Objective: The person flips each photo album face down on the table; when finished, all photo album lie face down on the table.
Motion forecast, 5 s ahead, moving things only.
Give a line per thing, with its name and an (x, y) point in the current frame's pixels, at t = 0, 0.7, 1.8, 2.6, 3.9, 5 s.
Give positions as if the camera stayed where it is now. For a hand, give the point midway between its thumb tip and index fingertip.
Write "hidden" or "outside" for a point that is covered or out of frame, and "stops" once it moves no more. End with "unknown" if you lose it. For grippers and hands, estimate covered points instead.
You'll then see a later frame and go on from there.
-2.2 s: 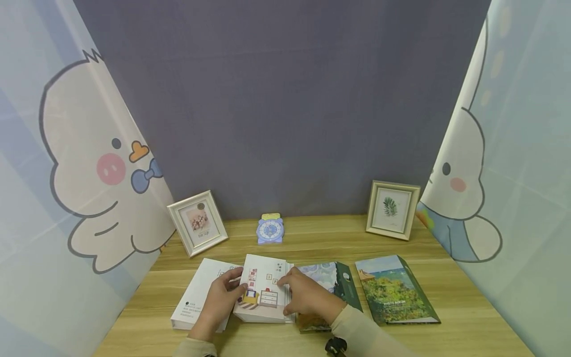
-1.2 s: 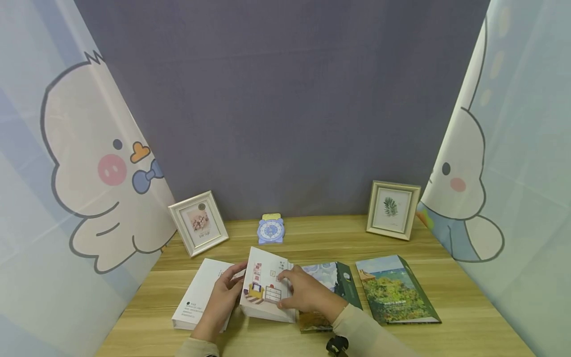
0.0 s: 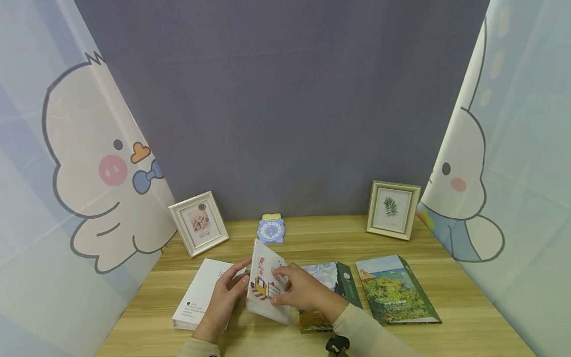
pink illustrated photo album: (268, 282) (265, 283) (273, 285) (271, 289) (268, 296) (266, 296)
left hand: (246, 274) (249, 278) (260, 290) (265, 297) (268, 306) (260, 295)
right hand: (269, 294) (265, 285) (271, 275) (280, 283) (285, 303) (285, 298)

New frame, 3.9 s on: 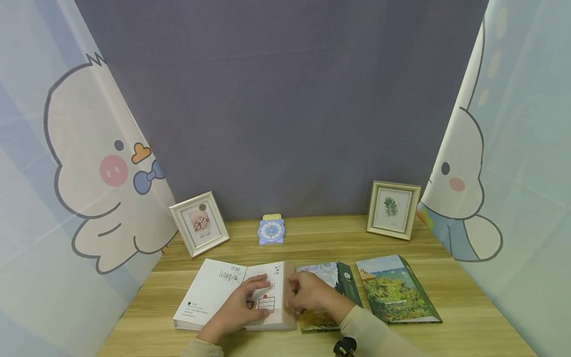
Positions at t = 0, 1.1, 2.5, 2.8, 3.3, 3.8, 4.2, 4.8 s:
left hand: (269, 306) (261, 294) (187, 283) (186, 285) (186, 292) (183, 291) (182, 285) (180, 281)
right hand: (285, 303) (285, 298) (236, 307) (229, 311) (219, 322) (217, 324) (219, 322) (217, 318)

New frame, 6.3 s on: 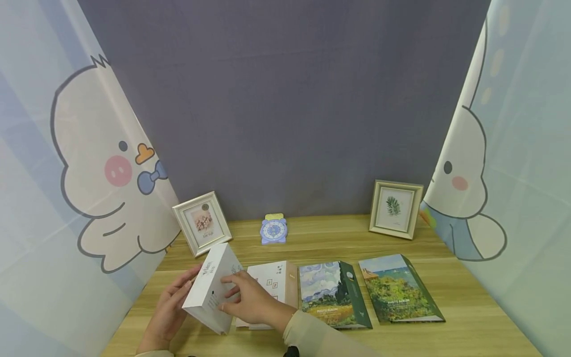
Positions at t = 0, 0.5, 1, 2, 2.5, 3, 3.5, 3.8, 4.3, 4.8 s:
left hand: (188, 281) (192, 283) (195, 284) (203, 288) (208, 293) (209, 295) (210, 296) (210, 297) (211, 303) (211, 304)
right hand: (215, 301) (214, 298) (217, 295) (222, 291) (228, 292) (230, 295) (229, 300) (228, 301) (227, 310) (227, 310)

